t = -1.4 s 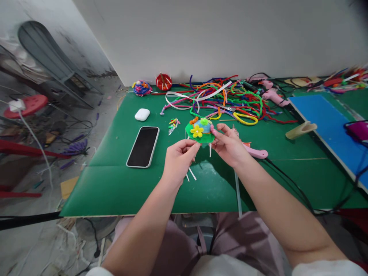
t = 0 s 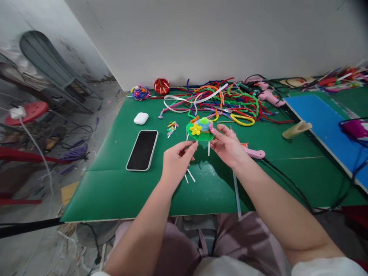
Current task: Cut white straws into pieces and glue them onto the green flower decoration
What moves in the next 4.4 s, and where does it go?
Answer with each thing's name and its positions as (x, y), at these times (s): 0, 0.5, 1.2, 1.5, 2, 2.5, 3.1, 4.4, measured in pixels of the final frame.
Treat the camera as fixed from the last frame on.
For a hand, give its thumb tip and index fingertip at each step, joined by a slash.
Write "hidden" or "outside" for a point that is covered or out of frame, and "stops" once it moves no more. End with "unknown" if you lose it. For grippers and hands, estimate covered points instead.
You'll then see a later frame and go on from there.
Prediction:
green flower decoration: (201, 130) (197, 135) (192, 135) (194, 134) stops
left hand: (196, 144)/(196, 145) (195, 142)/(188, 148) (182, 143)/(179, 150) (184, 145)/(180, 152) stops
right hand: (214, 131)/(219, 129) (210, 133)/(216, 133) (197, 147)/(197, 146) (198, 147)/(200, 146) (200, 144)/(202, 145) (201, 144)/(200, 145) (203, 142)/(202, 143) (202, 144)/(202, 147)

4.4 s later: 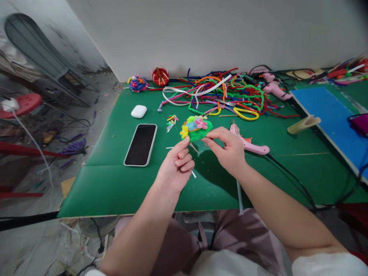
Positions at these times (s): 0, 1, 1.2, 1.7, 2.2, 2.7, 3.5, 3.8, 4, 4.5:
green flower decoration: (197, 129) (188, 126) (194, 130) (201, 123) (203, 120) (198, 125) (197, 129) (197, 129) (197, 129) (203, 122)
left hand: (187, 139)/(182, 148) (181, 136)/(173, 145) (183, 139)/(174, 147) (196, 141)/(196, 145) (187, 135)/(186, 138) (193, 137)/(191, 137) (191, 141)/(189, 143) (191, 141)/(189, 143) (191, 141)/(189, 143) (195, 143)/(195, 141)
right hand: (204, 139)/(204, 143) (209, 128)/(203, 136) (211, 126)/(208, 135) (215, 124)/(216, 130) (217, 122)/(220, 131) (213, 126)/(214, 131) (211, 128)/(215, 134) (211, 128)/(213, 134) (210, 128)/(213, 134) (217, 124)/(220, 131)

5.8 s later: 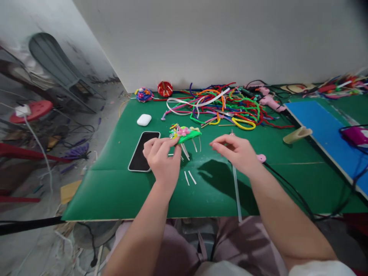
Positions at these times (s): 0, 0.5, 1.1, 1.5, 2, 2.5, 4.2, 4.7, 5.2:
green flower decoration: (186, 135) (183, 134) (185, 135) (186, 137) (187, 137) (184, 135) (182, 135) (184, 136) (232, 169)
pink hot glue gun: (258, 157) (235, 149) (226, 164) (242, 135) (236, 136) (237, 136) (235, 125) (244, 124) (249, 128)
left hand: (177, 142)/(179, 141) (174, 138)/(170, 137) (174, 140)/(173, 138) (177, 140)/(174, 138) (177, 139)/(175, 138) (175, 138)/(172, 137) (173, 137)/(170, 137) (176, 138)/(172, 137) (228, 161)/(225, 159)
right hand: (216, 145)/(212, 147) (241, 156)/(240, 151) (223, 167)/(223, 160) (233, 159)/(231, 140) (231, 152)/(227, 141) (243, 161)/(227, 149) (241, 136)/(236, 133) (243, 137)/(250, 139) (246, 139)/(253, 144)

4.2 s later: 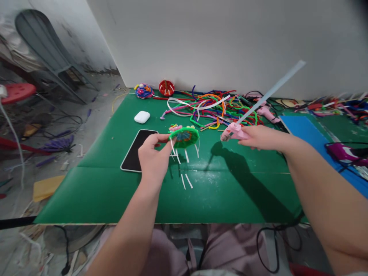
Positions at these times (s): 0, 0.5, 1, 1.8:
green flower decoration: (184, 136) (186, 138) (232, 175) (235, 164)
pink hot glue gun: (236, 132) (244, 132) (247, 136) (290, 130)
left hand: (174, 139)/(171, 137) (178, 140)/(173, 138) (228, 167)/(225, 164) (233, 158)/(229, 153)
right hand: (240, 143)/(235, 140) (242, 144)/(248, 147) (244, 146)/(251, 151) (280, 139)/(282, 143)

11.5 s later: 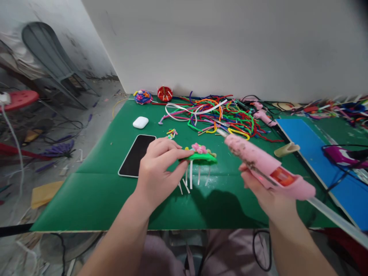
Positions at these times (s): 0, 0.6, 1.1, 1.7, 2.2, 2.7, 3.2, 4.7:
green flower decoration: (200, 155) (158, 130) (156, 130) (171, 135) (170, 132) (197, 147) stops
pink hot glue gun: (266, 167) (230, 152) stops
short white straw piece: (186, 186) (186, 186) (186, 186) (184, 190) (194, 168) (213, 158) (214, 157) (212, 159)
left hand: (184, 157)/(192, 155) (148, 131)/(139, 129) (148, 131)/(140, 129) (163, 136)/(157, 133) (158, 137)/(158, 135) (186, 157)/(197, 154) (190, 160)/(201, 158) (187, 155)/(195, 155)
right hand: (243, 170)/(245, 169) (231, 159)/(235, 152) (195, 188)/(187, 184) (183, 189)/(185, 189) (195, 169)/(195, 171) (213, 158)/(214, 162) (214, 158)/(217, 162) (218, 154)/(208, 159)

